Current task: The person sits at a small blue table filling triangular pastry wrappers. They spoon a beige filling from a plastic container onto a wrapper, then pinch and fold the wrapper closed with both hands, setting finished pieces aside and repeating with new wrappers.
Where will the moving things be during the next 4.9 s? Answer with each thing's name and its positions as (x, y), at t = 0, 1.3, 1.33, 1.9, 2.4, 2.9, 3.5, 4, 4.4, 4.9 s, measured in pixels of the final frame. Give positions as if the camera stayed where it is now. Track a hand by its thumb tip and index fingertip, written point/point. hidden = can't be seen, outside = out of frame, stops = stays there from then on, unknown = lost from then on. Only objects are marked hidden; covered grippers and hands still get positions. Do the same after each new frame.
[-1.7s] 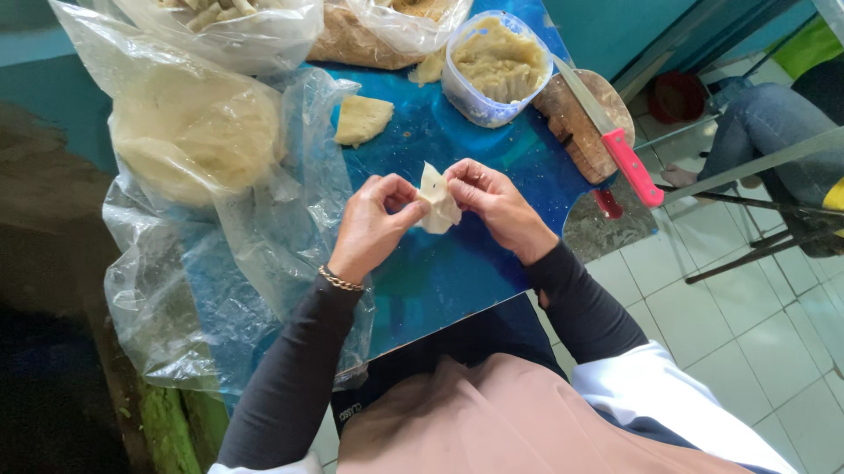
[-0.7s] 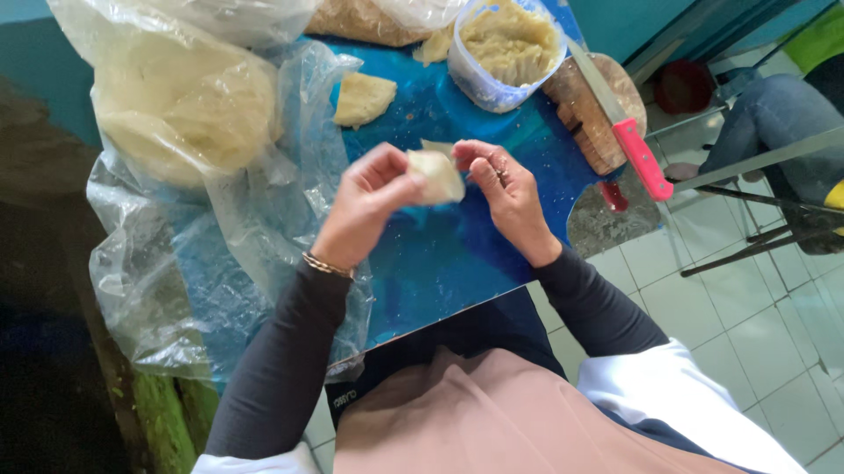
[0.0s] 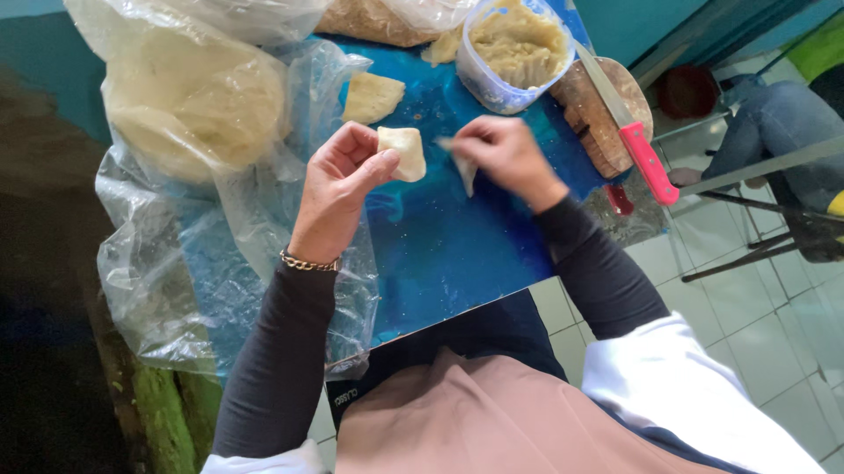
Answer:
triangular pastry wrapper: (402, 153) (458, 205) (459, 207) (460, 223) stops
left hand: (393, 156)/(385, 152) (447, 206)/(445, 198) (445, 205)/(444, 198) (444, 226)/(434, 219) (430, 229)/(420, 221) (430, 220)/(421, 213) (428, 203)/(436, 180) stops
right hand: (458, 142)/(458, 141) (478, 201)/(473, 196) (481, 202)/(476, 197) (475, 208)/(474, 203) (484, 220)/(482, 202) (529, 111)/(533, 82) (511, 120)/(504, 94) (494, 132)/(478, 106) (477, 167)/(443, 149) (506, 89)/(509, 58)

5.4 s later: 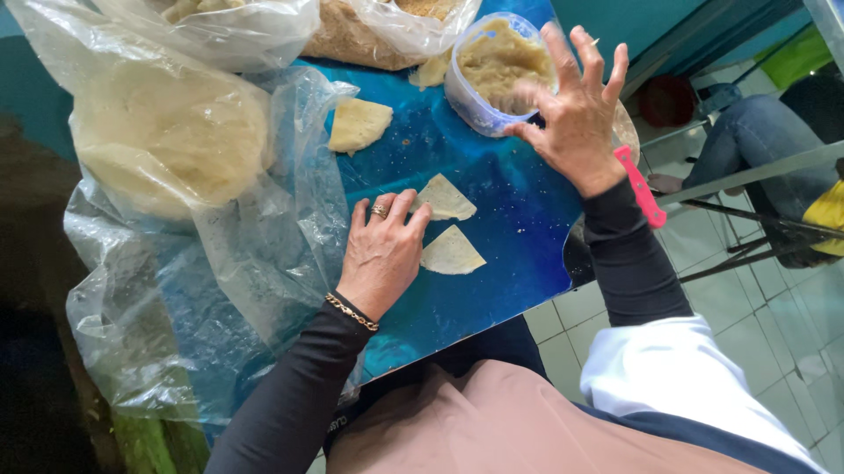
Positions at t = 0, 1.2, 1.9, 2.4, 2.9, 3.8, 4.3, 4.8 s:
left hand: (413, 233)/(423, 207) (413, 233)/(425, 207) (413, 233)/(423, 209) (433, 258)/(445, 242) (433, 259)/(433, 253) (426, 254)/(417, 248) stops
right hand: (506, 137)/(518, 102) (497, 142)/(501, 112) (471, 179)/(444, 169) (487, 235)/(452, 231) (505, 215)/(485, 210) outside outside outside

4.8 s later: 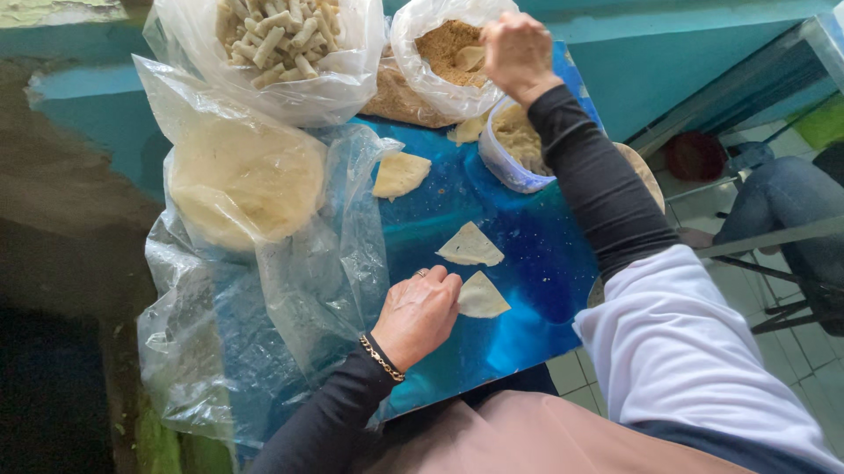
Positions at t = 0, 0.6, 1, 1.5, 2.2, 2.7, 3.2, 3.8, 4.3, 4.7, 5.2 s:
small cream plastic spoon: (472, 58) (481, 59) (517, 254) (499, 301) (505, 298) (508, 294) (522, 257) (492, 257) (482, 46) (488, 106) (496, 186)
left hand: (454, 304)/(446, 298) (450, 301)/(444, 298) (452, 303)/(436, 294) (475, 300)/(459, 284) (473, 305)/(472, 271) (469, 312)/(468, 304) (456, 276)/(457, 271) (444, 267)/(454, 246) (451, 277)/(467, 254) (447, 273)/(457, 251) (441, 256)/(449, 233)
right hand: (485, 32)/(480, 37) (518, 51)/(506, 54) (558, 242)/(545, 241) (535, 298)/(525, 292) (546, 303)/(528, 293) (551, 294)/(538, 286) (560, 257)/(553, 252) (531, 272)/(511, 260) (497, 37)/(502, 45) unknown

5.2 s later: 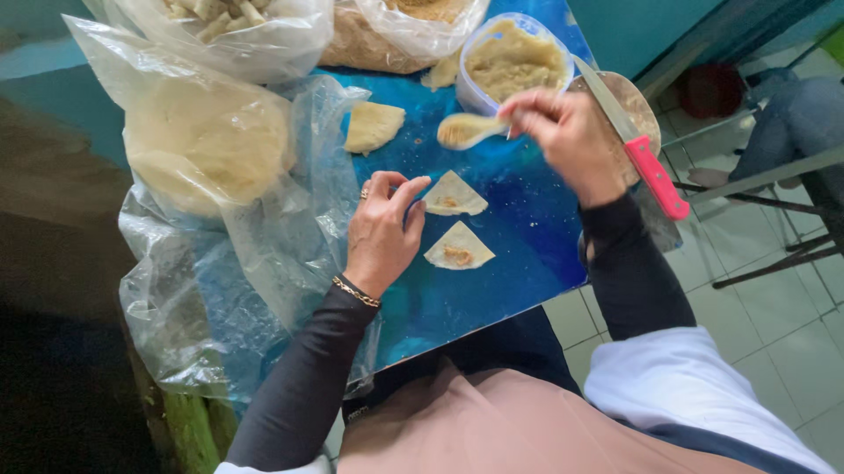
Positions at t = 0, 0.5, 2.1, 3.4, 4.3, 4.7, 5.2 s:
small cream plastic spoon: (475, 129) (475, 179) hidden hidden hidden hidden hidden
left hand: (420, 207)/(426, 182) (428, 214)/(447, 185) (432, 257)/(418, 251) (450, 259)/(445, 251) (452, 246)/(451, 243) (452, 254)/(442, 252) (458, 263)/(453, 262)
right hand: (519, 112)/(506, 113) (508, 168)/(501, 165) (496, 74)/(504, 84) (473, 264)/(487, 247) (465, 249)/(472, 242) (465, 270)/(463, 254) (467, 257)/(473, 252)

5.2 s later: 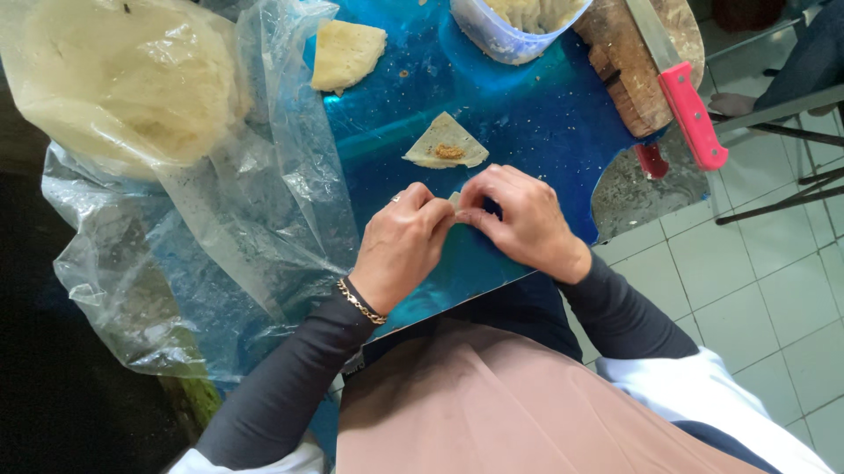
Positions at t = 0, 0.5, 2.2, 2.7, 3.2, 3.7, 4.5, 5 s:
left hand: (453, 219)/(446, 218) (455, 220)/(450, 211) (406, 160)/(395, 152) (414, 144)/(402, 145) (417, 153)/(404, 152) (445, 166)/(436, 145) (436, 147)/(433, 147) (432, 131)/(431, 129)
right hand: (463, 212)/(470, 206) (462, 207)/(466, 201) outside (476, 151)/(485, 143) (470, 158)/(480, 132) (461, 170)/(459, 145) (447, 146)/(453, 136) (451, 153)/(457, 145)

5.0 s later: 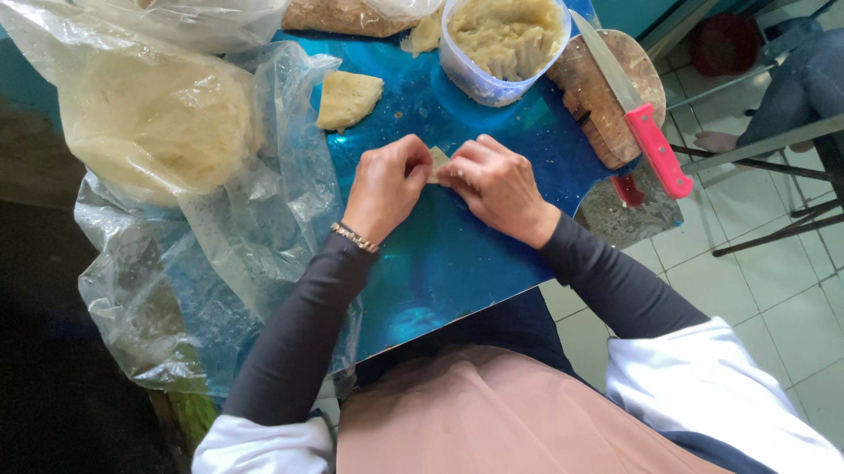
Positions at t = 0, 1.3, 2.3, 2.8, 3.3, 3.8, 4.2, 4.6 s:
triangular pastry wrapper: hidden hidden hidden hidden (345, 91) (354, 72) (359, 45) (453, 156)
left hand: (425, 164)/(424, 163) (430, 161)/(428, 157) (331, 91)/(336, 86) (316, 104)/(319, 85) (328, 107)/(330, 97) (344, 122)/(338, 108) (348, 121)/(343, 104) (358, 126)/(355, 115)
right hand: (441, 184)/(447, 176) (447, 159)/(442, 147) unknown

